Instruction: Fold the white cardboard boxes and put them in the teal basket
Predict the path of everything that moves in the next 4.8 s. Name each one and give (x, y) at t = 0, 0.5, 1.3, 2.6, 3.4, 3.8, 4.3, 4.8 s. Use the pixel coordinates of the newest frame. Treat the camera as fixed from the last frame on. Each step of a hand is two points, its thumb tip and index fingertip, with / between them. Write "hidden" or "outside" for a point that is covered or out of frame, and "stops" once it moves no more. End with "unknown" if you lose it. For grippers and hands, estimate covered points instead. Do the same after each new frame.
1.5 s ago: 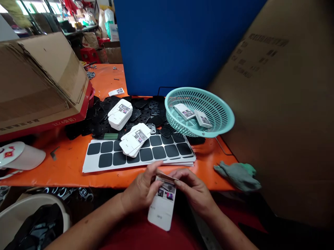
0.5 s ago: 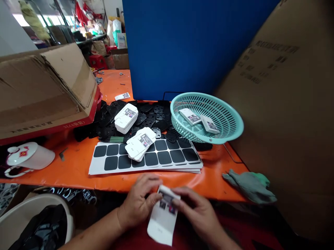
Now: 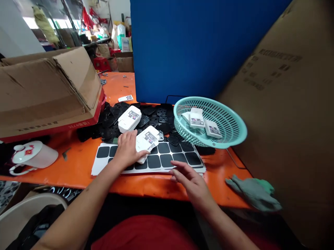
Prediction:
white cardboard box: (146, 142) (161, 158) (167, 195) (161, 227) (164, 213) (208, 122) stops
white cardboard box: hidden (144, 146) (144, 146) (144, 146) (144, 146) (146, 144) (159, 172) (171, 183)
left hand: (147, 151)/(138, 132) (152, 159)/(155, 151) (169, 199)/(166, 184) (166, 202)/(164, 207) (154, 182)/(156, 173) (143, 148)/(139, 133) (148, 173)/(156, 166) (169, 183)/(168, 169)
right hand: (175, 170)/(172, 164) (169, 163)/(170, 148) (173, 192)/(170, 191) (172, 212)/(169, 208) (178, 194)/(176, 190) (199, 147)/(193, 144) (164, 173)/(167, 168) (176, 177)/(178, 185)

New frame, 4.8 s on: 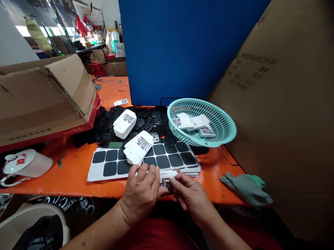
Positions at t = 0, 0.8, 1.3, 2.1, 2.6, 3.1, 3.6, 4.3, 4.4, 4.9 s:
white cardboard box: (165, 183) (166, 220) (160, 221) (157, 229) (158, 230) (159, 217) (200, 123) stops
white cardboard box: (139, 146) (139, 146) (139, 146) (139, 146) (139, 146) (139, 146) (142, 143) (142, 156) (147, 156) (159, 175)
left hand: (163, 183)/(162, 169) (168, 212)/(164, 202) (161, 202)/(155, 178) (160, 203)/(157, 206) (161, 202)/(155, 206) (152, 196)/(155, 185) (141, 150)/(136, 132) (148, 159)/(145, 145) (148, 160)/(145, 145) (154, 181)/(159, 169)
right hand: (170, 177)/(173, 184) (169, 203)/(165, 211) (173, 201)/(169, 197) (168, 210)/(167, 207) (165, 206)/(164, 207) (172, 199)/(170, 198) (170, 153)/(168, 149) (148, 156)/(150, 151) (150, 159)/(151, 153) (155, 183)/(157, 184)

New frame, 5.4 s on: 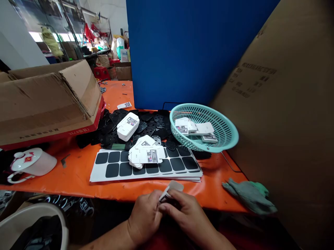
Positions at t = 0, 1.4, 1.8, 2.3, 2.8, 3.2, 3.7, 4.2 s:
white cardboard box: (168, 194) (170, 236) (169, 234) (179, 184) (215, 125) stops
white cardboard box: (147, 155) (147, 155) (147, 155) (148, 155) (157, 165) (161, 176) (165, 191) (166, 218)
left hand: (163, 201)/(166, 201) (170, 216)/(168, 216) (171, 207)/(167, 211) (157, 177)/(153, 158) (154, 172)/(154, 154) (153, 180)/(156, 165) (163, 198)/(162, 201) (164, 209)/(165, 195)
right hand: (164, 201)/(164, 198) (180, 223)/(175, 221) (176, 212)/(175, 214) (195, 173)/(192, 169) (165, 169)/(165, 159) (165, 179)/(167, 177) (169, 193)/(165, 192) (173, 208)/(169, 216)

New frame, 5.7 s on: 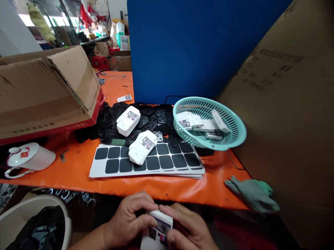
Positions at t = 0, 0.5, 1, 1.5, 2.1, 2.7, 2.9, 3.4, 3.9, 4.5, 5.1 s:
white cardboard box: (158, 231) (200, 122) (205, 121) stops
white cardboard box: (143, 147) (145, 143) (150, 147) (147, 148) (149, 154) (149, 155) (151, 182) (160, 218) (166, 227) (162, 228) (214, 116)
white cardboard box: hidden hidden hidden hidden hidden hidden hidden (144, 161) (144, 161) (144, 161) (150, 158)
left hand: (156, 219)/(160, 214) (151, 156)/(139, 131) (145, 155)/(145, 136) (143, 155)/(143, 139) (146, 157)/(147, 152) (149, 149)/(144, 133) (151, 155)/(147, 160) (160, 196)/(158, 188) (165, 200)/(161, 205) (156, 204)/(162, 204) (148, 164)/(148, 146)
right hand: (169, 234)/(162, 210) (214, 123)/(219, 115) (157, 148)/(156, 140) (150, 146)/(150, 144) (155, 157)/(151, 154) (158, 150)/(161, 137) (157, 159)/(161, 160) (165, 197)/(166, 190) (169, 205)/(171, 205) (169, 216)/(166, 210) (160, 159)/(162, 149)

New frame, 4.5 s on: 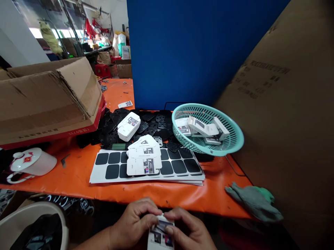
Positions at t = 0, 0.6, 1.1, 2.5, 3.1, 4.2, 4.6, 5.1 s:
white cardboard box: (161, 234) (210, 123) (210, 123) (210, 123) (210, 123) (210, 123) hidden hidden
white cardboard box: (144, 166) (150, 163) (156, 168) (165, 227) (165, 230) (165, 228) (200, 125) (200, 125)
left hand: (155, 210)/(161, 211) (148, 169)/(148, 151) (151, 172)/(154, 167) (165, 204)/(161, 204) (165, 206)/(162, 204) (165, 217)/(171, 205) (145, 160)/(145, 141) (145, 157)/(147, 143)
right hand: (169, 223)/(166, 216) (160, 164)/(161, 154) (154, 173)/(151, 173) (171, 205)/(172, 209) (171, 210)/(172, 215) unknown

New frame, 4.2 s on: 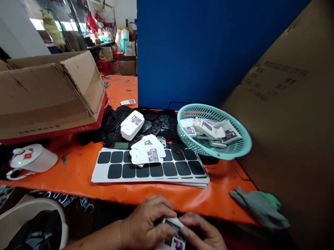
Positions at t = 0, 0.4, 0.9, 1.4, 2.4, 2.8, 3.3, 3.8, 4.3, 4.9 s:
white cardboard box: (174, 235) (210, 127) (210, 127) (210, 127) (210, 127) (210, 127) (210, 127) hidden hidden hidden
white cardboard box: (148, 156) (147, 153) (149, 151) (161, 165) (169, 229) (172, 245) (169, 244) (219, 130) stops
white cardboard box: hidden hidden hidden (144, 147) (144, 147) (144, 147) (144, 147) (146, 147) (153, 151) (157, 153)
left hand: (172, 221)/(177, 208) (148, 160)/(149, 140) (149, 157)/(151, 143) (157, 168)/(158, 155) (168, 207)/(162, 210) (173, 219)/(170, 222) (169, 218)/(165, 224) (148, 151)/(139, 134) (148, 158)/(151, 143) (150, 161)/(154, 146)

